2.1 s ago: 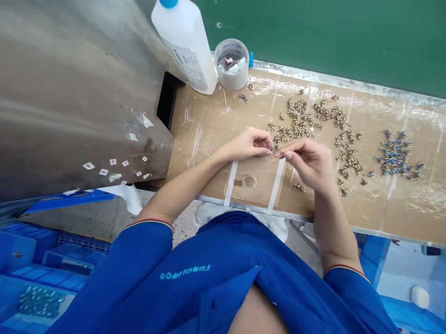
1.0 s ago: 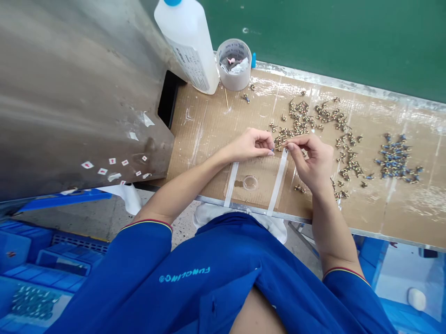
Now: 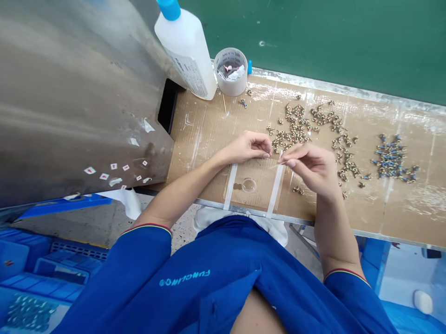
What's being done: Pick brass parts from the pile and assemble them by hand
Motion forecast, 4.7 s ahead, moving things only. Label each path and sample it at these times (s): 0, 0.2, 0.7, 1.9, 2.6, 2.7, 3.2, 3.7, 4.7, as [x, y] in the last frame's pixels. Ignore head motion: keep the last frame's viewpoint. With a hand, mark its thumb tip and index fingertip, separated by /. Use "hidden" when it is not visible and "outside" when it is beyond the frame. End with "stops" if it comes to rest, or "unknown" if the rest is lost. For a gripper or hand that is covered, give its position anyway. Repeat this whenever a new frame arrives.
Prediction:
wooden toothpick: [276, 165] [254, 185] [250, 185] stops
tiny blue part: [269, 154] [269, 153] [265, 141] [264, 136] [268, 144] stops
small brass part: hidden hidden hidden [273, 155] [278, 143] [275, 142] [274, 144] stops
left hand: [271, 160]/[268, 155] [272, 159]/[267, 154] [273, 147]/[261, 142] [269, 142]/[260, 138] [265, 146]/[268, 147] [267, 146]/[268, 149] [268, 146]/[267, 150] stops
right hand: [283, 162]/[282, 164] [258, 184]/[257, 188] [263, 166]/[259, 162] [276, 154]/[270, 157] [275, 142]/[278, 142] [274, 142]/[277, 142] [272, 142]/[275, 143] [269, 145]/[272, 148] [271, 143]/[272, 146]

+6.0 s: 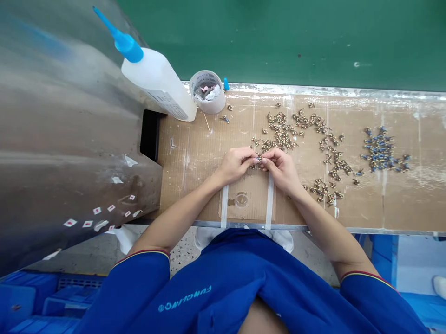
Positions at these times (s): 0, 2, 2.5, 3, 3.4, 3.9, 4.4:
tiny blue part: hidden hidden hidden hidden [237, 180] [254, 161] [254, 156]

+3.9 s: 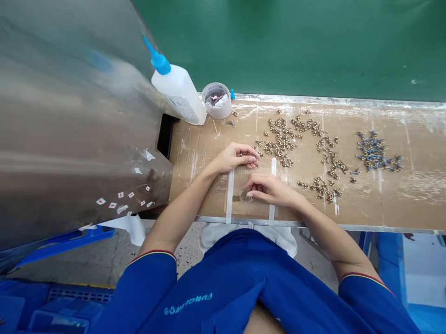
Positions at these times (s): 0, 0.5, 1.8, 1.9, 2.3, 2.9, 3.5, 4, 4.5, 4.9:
wooden toothpick: [246, 195] [246, 196] [247, 196] [244, 197] [258, 181] [269, 159] stops
left hand: [259, 162]/[257, 161] [260, 154]/[260, 159] [261, 161]/[261, 161] [260, 160]/[261, 162] [260, 164]/[261, 167] stops
right hand: [243, 196]/[243, 195] [245, 194]/[245, 194] [247, 193]/[248, 201] [244, 196]/[245, 203] [259, 175]/[260, 177] [273, 156]/[273, 157] [269, 159]/[269, 161] stops

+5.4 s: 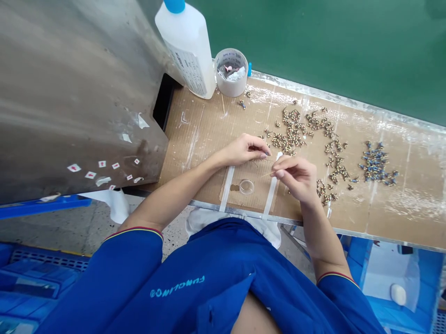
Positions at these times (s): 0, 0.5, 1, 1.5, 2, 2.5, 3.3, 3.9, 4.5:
wooden toothpick: [268, 173] [248, 186] stops
small brass part: hidden hidden hidden [293, 163] [294, 156] [275, 152] [272, 155] [269, 157] [271, 153]
left hand: [265, 157]/[270, 159] [266, 156]/[272, 157] [268, 153]/[270, 154] [267, 152]/[268, 154] [268, 153]/[265, 157] [268, 156]/[264, 161] [268, 157]/[261, 162] [265, 160]/[254, 162] [268, 153]/[262, 160]
right hand: [275, 171]/[274, 173] [252, 184]/[249, 188] [264, 174]/[261, 170] [291, 163]/[293, 163] [293, 157]/[295, 158] [274, 151]/[277, 152] [269, 156]/[272, 159] [265, 157]/[270, 161] [271, 151]/[270, 153]

